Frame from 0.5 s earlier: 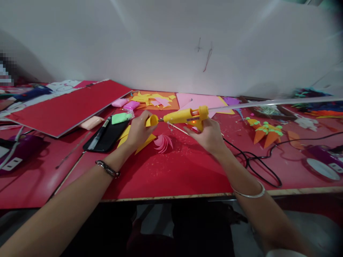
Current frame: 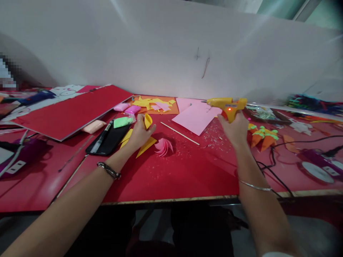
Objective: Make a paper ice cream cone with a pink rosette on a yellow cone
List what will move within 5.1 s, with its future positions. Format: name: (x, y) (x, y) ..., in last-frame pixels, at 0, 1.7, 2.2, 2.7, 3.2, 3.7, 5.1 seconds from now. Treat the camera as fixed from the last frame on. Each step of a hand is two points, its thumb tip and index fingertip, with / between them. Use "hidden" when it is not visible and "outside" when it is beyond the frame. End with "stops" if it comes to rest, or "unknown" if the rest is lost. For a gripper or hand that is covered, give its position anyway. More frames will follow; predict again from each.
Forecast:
yellow hot glue gun: (229, 106) (235, 124) (235, 124) (235, 124) (233, 122) (237, 125) (237, 125)
yellow paper cone: (147, 121) (153, 131) (154, 129) (151, 123) (148, 121) (152, 123) (147, 136)
pink paper rosette: (163, 148) (163, 148) (163, 148) (163, 148) (163, 148) (163, 147) (171, 151)
left hand: (154, 125)/(148, 122) (147, 133)/(150, 125) (148, 133)/(146, 130) (154, 127)/(147, 132) (151, 124)/(147, 133) (156, 129)/(150, 132) (174, 163)/(178, 158)
right hand: (220, 115)/(229, 112) (233, 132)/(237, 133) (233, 133)/(237, 132) (231, 132)/(237, 132) (225, 124)/(232, 125) (165, 142)/(159, 140) (176, 142)/(172, 141)

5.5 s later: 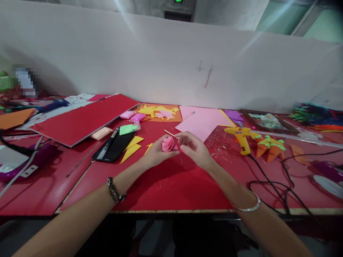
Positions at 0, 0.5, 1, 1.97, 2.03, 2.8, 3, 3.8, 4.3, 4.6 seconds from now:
yellow paper cone: (151, 145) (151, 145) (151, 145) (151, 145) (151, 145) (151, 145) (151, 145) (151, 145) (162, 141) (163, 138)
pink paper rosette: (168, 144) (171, 145) (173, 150) (179, 144) (179, 145) (179, 144) (179, 144) (183, 141) stops
left hand: (179, 153)/(174, 147) (176, 153)/(175, 145) (174, 155)/(176, 151) (175, 144)/(177, 148) (175, 144)/(176, 148) (174, 143)/(176, 141) (174, 144)/(176, 142) (165, 144)/(163, 134) (163, 144)/(163, 142) (165, 141)/(166, 135)
right hand: (179, 147)/(175, 138) (176, 151)/(171, 139) (172, 155)/(167, 146) (177, 150)/(172, 139) (176, 150)/(171, 141) (175, 147)/(172, 140) (176, 147)/(172, 141) (179, 142)/(177, 138) stops

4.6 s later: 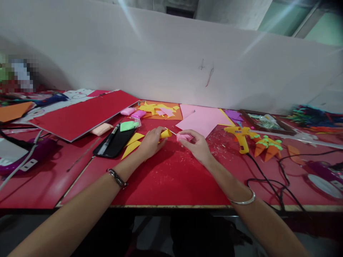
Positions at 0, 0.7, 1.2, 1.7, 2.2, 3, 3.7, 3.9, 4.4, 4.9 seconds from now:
yellow paper cone: (165, 134) (171, 140) (170, 140) (171, 141) (172, 142) (173, 142) (169, 139) (169, 139) (171, 140) (170, 145)
pink paper rosette: (184, 138) (183, 137) (182, 138) (183, 139) (184, 140) (182, 139) (178, 136) (178, 136) (179, 136) (176, 138)
left hand: (166, 139)/(166, 132) (170, 144)/(174, 129) (171, 145)/(174, 130) (170, 145)/(174, 130) (170, 146)/(175, 131) (171, 146)/(175, 132) (170, 144)/(173, 130) (169, 144)/(173, 130) (169, 144)/(173, 130) (179, 150)/(179, 149)
right hand: (180, 139)/(179, 135) (183, 138)/(182, 133) (180, 141)/(179, 135) (179, 141)/(180, 138) (180, 141)/(180, 137) (179, 141)/(174, 136) (183, 139)/(179, 138) (182, 139)/(179, 139) (181, 140)/(178, 140) (173, 150)/(172, 141)

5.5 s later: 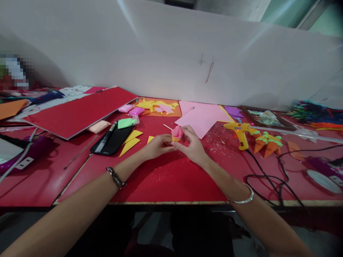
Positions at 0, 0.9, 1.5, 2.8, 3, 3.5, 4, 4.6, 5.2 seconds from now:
yellow paper cone: (175, 139) (171, 140) (174, 134) (172, 132) (172, 132) (172, 132) (172, 133) (171, 134) (168, 139)
pink paper rosette: (177, 132) (174, 134) (165, 127) (166, 123) (167, 123) (167, 123) (169, 123) (166, 125) (173, 138)
left hand: (176, 147)/(174, 148) (173, 145)/(174, 145) (166, 130)/(161, 126) (162, 127)/(162, 127) (163, 128)/(162, 128) (164, 128)/(163, 128) (163, 128)/(163, 128) (176, 139)/(177, 134) (173, 143)/(174, 141)
right hand: (173, 142)/(174, 135) (173, 144)/(169, 139) (178, 139)/(177, 147) (176, 141)/(173, 148) (177, 141)/(173, 148) (177, 140)/(172, 146) (174, 145)/(173, 149) (174, 143)/(173, 148) (176, 144)/(174, 126)

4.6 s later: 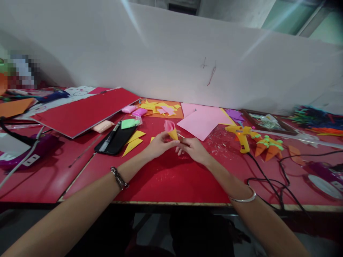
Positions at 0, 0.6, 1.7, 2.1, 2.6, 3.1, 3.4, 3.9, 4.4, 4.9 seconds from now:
yellow paper cone: (174, 135) (172, 141) (174, 139) (175, 137) (176, 138) (174, 141) (175, 145) (183, 137) (180, 149) (182, 144)
pink paper rosette: (169, 126) (176, 139) (181, 135) (183, 135) (183, 134) (175, 138) (172, 150) (191, 134) (180, 154) (184, 133)
left hand: (179, 140)/(179, 136) (175, 144)/(177, 142) (173, 143)/(175, 137) (171, 143)/(169, 140) (171, 143)/(168, 141) (174, 143)/(173, 143) (172, 148)/(173, 148) (175, 144)/(171, 140) (176, 154)/(169, 154) (178, 155)/(174, 156)
right hand: (177, 144)/(175, 149) (179, 145)/(178, 128) (182, 140)/(179, 131) (186, 134)/(184, 136) (185, 135)/(183, 136) (178, 144)/(178, 129) (172, 154)/(168, 142) (178, 140)/(176, 138) (174, 157)/(170, 151) (176, 150)/(175, 149)

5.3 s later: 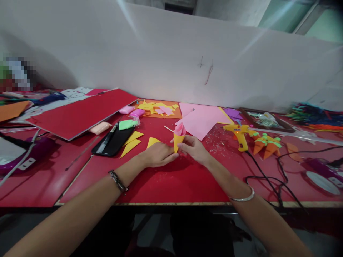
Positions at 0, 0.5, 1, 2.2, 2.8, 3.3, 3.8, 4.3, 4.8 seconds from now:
yellow paper cone: (177, 142) (178, 144) (174, 151) (174, 147) stops
pink paper rosette: (180, 130) (177, 131) (172, 139) hidden hidden hidden hidden hidden hidden
green clay packet: (127, 124) (130, 124) (132, 124) (167, 150) (164, 148) (162, 146) (163, 148) (163, 148) (158, 139)
left hand: (178, 155)/(172, 158) (143, 127)/(141, 120) (137, 129)/(131, 121) (171, 149)/(172, 145) (169, 147)/(167, 146) (168, 144)/(169, 142) (170, 146)/(171, 146) (170, 146)/(171, 145) (169, 141)/(166, 130)
right hand: (177, 145)/(173, 143) (177, 143)/(178, 149) (178, 147)/(185, 153) (176, 156)/(181, 152) (174, 151)/(174, 146) (176, 142)/(176, 148) (174, 148)/(175, 148) (174, 147)/(174, 149) (178, 143)/(174, 137)

